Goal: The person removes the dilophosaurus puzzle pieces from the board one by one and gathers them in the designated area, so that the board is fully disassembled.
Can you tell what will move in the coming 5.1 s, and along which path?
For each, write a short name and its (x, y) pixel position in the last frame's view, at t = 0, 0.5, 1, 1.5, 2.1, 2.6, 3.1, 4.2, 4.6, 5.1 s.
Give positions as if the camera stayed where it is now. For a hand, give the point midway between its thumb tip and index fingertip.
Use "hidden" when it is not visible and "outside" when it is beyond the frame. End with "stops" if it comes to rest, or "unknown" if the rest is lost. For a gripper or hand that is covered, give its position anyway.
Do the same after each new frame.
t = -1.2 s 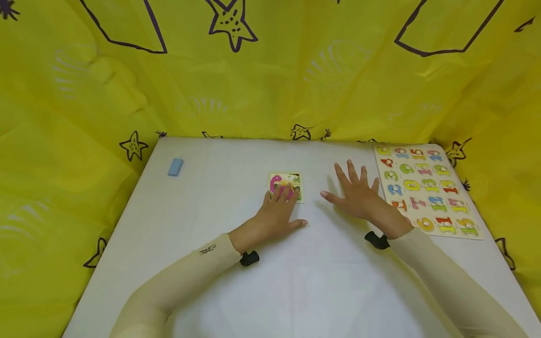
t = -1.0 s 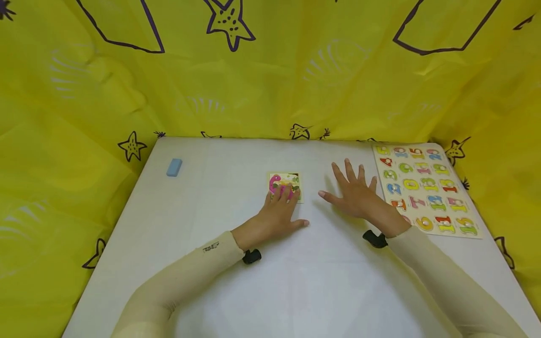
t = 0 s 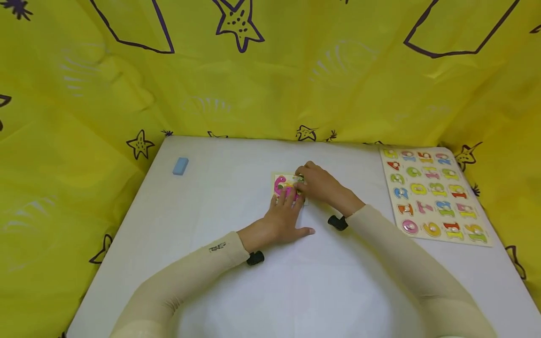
right hand: (299, 181) (287, 177) (284, 178) (283, 179) (283, 181) (283, 180) stops

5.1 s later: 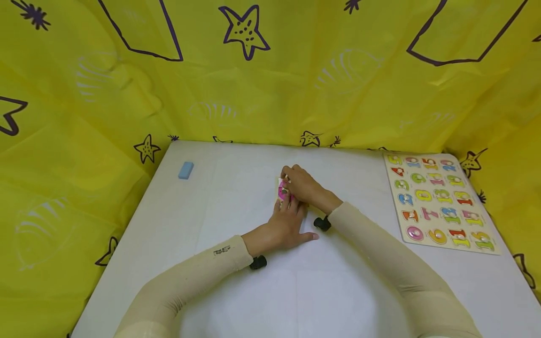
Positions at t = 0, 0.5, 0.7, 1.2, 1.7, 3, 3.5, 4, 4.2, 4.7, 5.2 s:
puzzle piece with pink dinosaur head: (283, 182) (284, 183) (284, 183) (283, 183) (323, 175) (331, 186) (330, 186) hidden hidden hidden hidden
right hand: (286, 181) (288, 180) (289, 181) (290, 180) (329, 171) (335, 182) (338, 174) (314, 182) (305, 185) (298, 184) (297, 185)

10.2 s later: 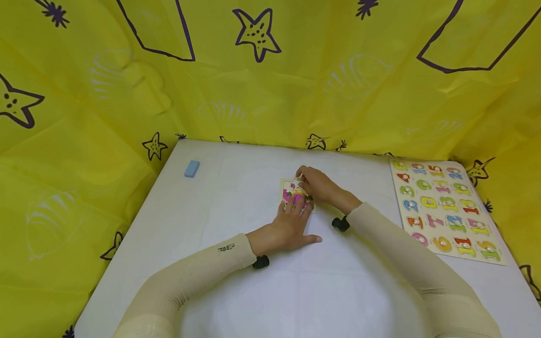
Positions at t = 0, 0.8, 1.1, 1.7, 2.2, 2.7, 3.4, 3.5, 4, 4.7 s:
pale puzzle piece with small pink patch: (297, 183) (305, 176) (330, 175) (357, 193) stops
right hand: (302, 182) (314, 176) (338, 175) (365, 190) (363, 190) (360, 186) (325, 187) (321, 187) (312, 188) (312, 188)

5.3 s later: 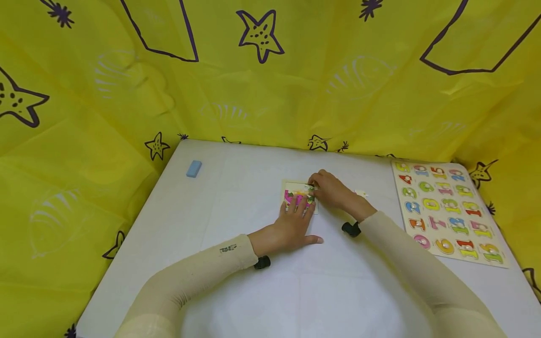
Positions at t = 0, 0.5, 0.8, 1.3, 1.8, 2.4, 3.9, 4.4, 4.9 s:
corner puzzle piece with green leaves: (310, 188) (311, 189) (310, 189) (310, 187) (327, 183) (378, 193) hidden (384, 198) (384, 198)
right hand: (314, 189) (314, 189) (314, 189) (314, 187) (333, 182) (385, 188) (376, 188) (340, 190) (306, 192)

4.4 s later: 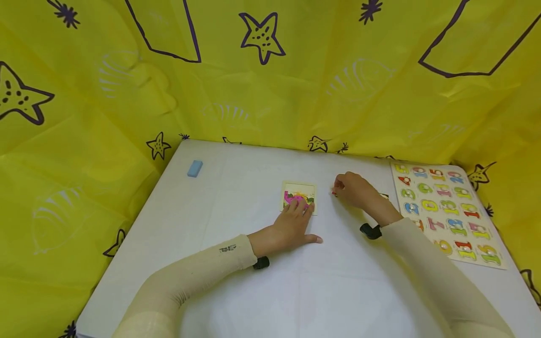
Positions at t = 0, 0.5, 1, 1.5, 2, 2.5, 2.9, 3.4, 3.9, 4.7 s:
puzzle piece with pink dinosaur neck: (288, 196) (288, 196) (288, 196) (288, 196) (288, 196) (289, 196) (289, 196) (288, 196) (292, 193) (338, 197)
right hand: (339, 190) (306, 193) (295, 196) (295, 197) (296, 195) (296, 194) (297, 193) (297, 193) (300, 192) (348, 199)

